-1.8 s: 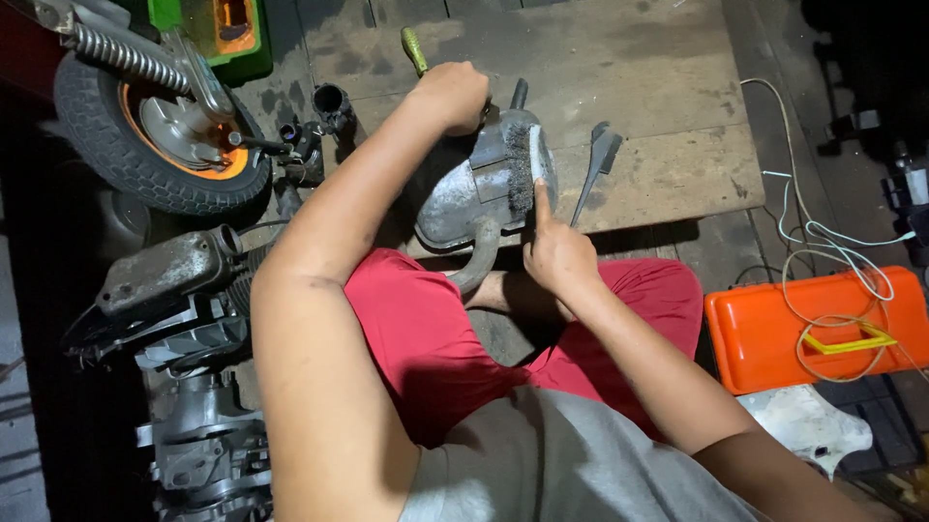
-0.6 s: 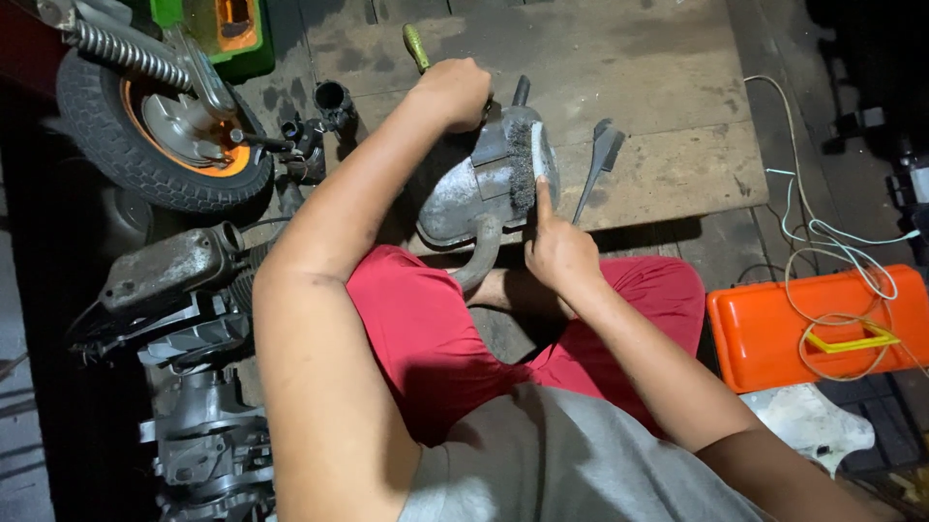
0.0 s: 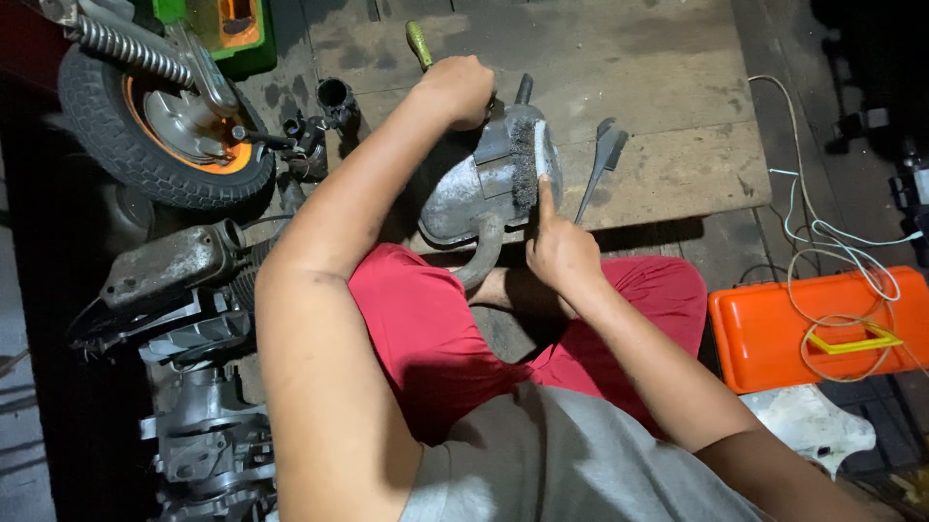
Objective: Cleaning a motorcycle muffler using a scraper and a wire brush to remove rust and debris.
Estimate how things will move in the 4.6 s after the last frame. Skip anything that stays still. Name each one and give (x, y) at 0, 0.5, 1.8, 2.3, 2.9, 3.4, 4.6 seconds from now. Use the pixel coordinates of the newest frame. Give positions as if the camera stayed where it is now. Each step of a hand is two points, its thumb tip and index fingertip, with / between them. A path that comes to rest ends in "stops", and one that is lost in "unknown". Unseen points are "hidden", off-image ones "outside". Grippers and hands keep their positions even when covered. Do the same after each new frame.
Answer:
white-handled wire brush: (536, 170) (536, 171) (534, 153) (532, 148) (534, 162) (534, 161) (541, 158)
right hand: (543, 241)/(555, 177) (542, 242)/(555, 177) (540, 225)/(552, 160) (538, 220)/(551, 155) (541, 236)/(553, 169) (541, 234)/(554, 169) (544, 230)/(560, 166)

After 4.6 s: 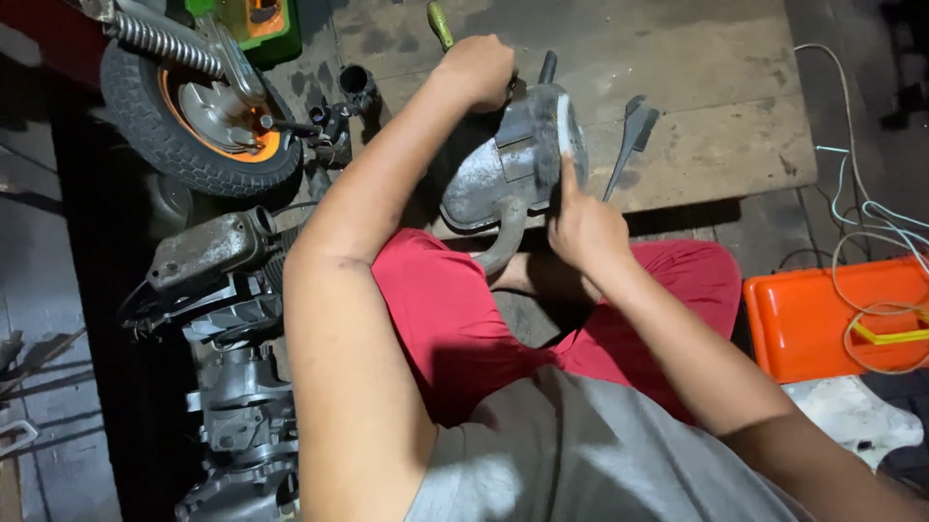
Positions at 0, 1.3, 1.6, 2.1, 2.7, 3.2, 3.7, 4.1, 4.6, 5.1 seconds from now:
white-handled wire brush: (559, 144) (560, 153) (555, 141) (558, 149) (559, 163) (557, 151) stops
right hand: (562, 218)/(579, 152) (566, 228)/(579, 160) (563, 215)/(575, 150) (565, 224)/(578, 159) (564, 238)/(578, 171) (564, 220)/(575, 155) stops

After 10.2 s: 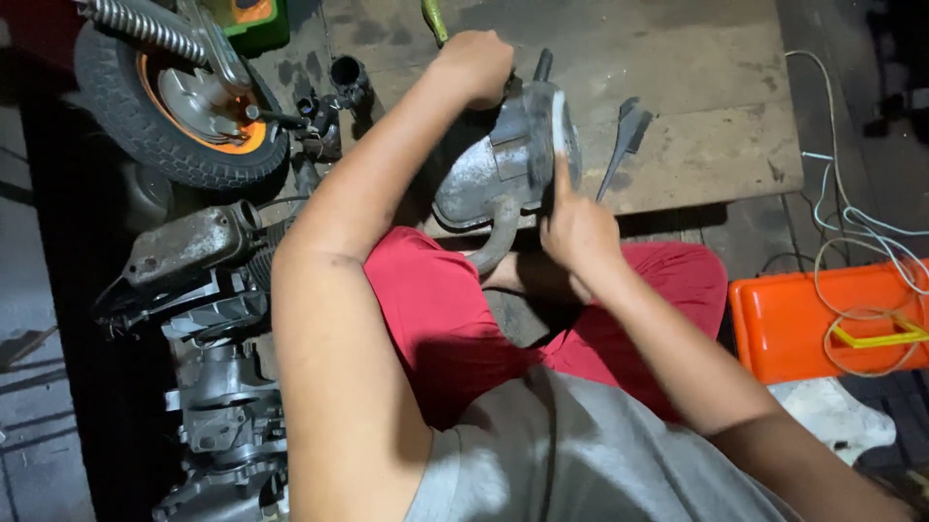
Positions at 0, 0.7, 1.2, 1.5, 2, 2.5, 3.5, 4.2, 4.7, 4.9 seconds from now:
white-handled wire brush: (553, 144) (551, 149) (547, 130) (551, 163) (548, 152) stops
right hand: (555, 217)/(572, 152) (555, 226)/(570, 158) (556, 200)/(565, 135) (556, 240)/(570, 171) (555, 230)/(568, 161) stops

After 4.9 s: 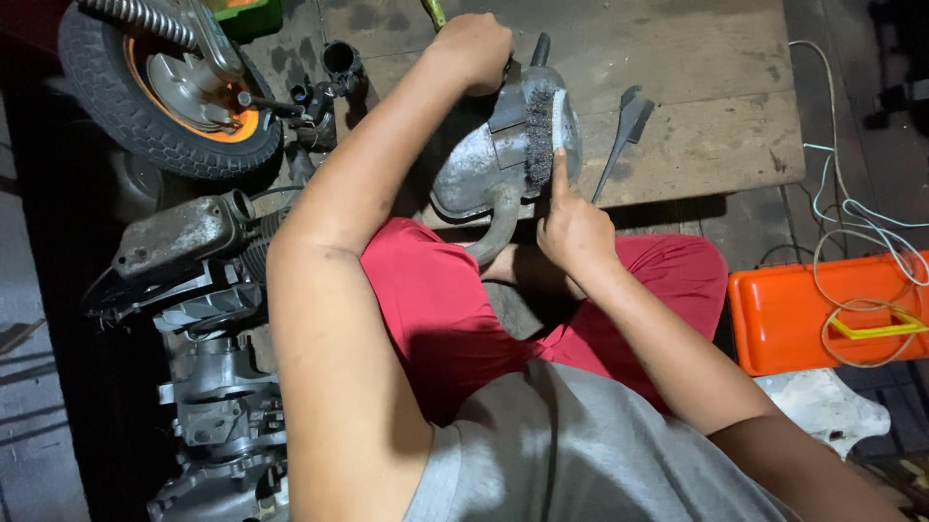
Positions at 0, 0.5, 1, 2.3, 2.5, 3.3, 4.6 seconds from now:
left hand: (471, 69)/(481, 64) (483, 67)/(483, 59) (478, 67)/(480, 61) (485, 68)/(483, 59) (488, 69)/(487, 61) stops

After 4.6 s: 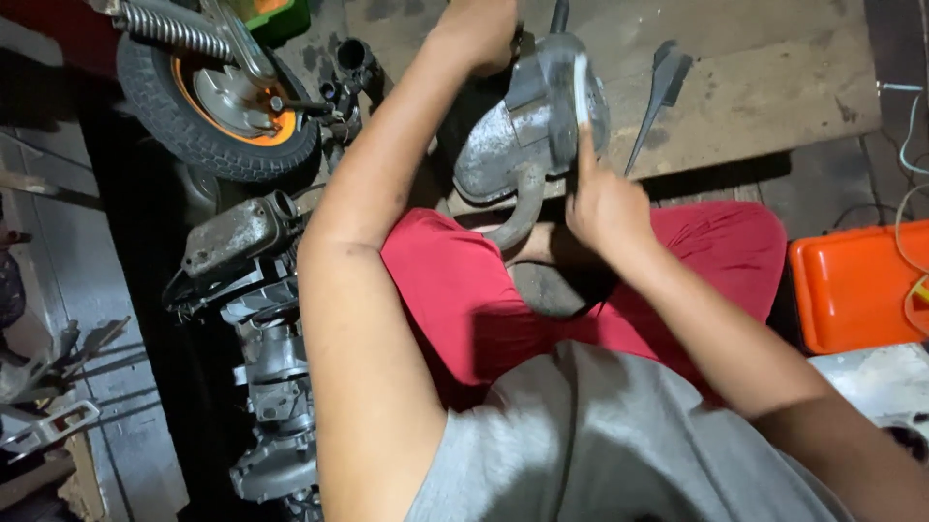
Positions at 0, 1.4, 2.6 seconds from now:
white-handled wire brush: (575, 115) (577, 134) (577, 138)
right hand: (581, 188)/(597, 123) (588, 213)/(597, 143) (585, 216)/(597, 145)

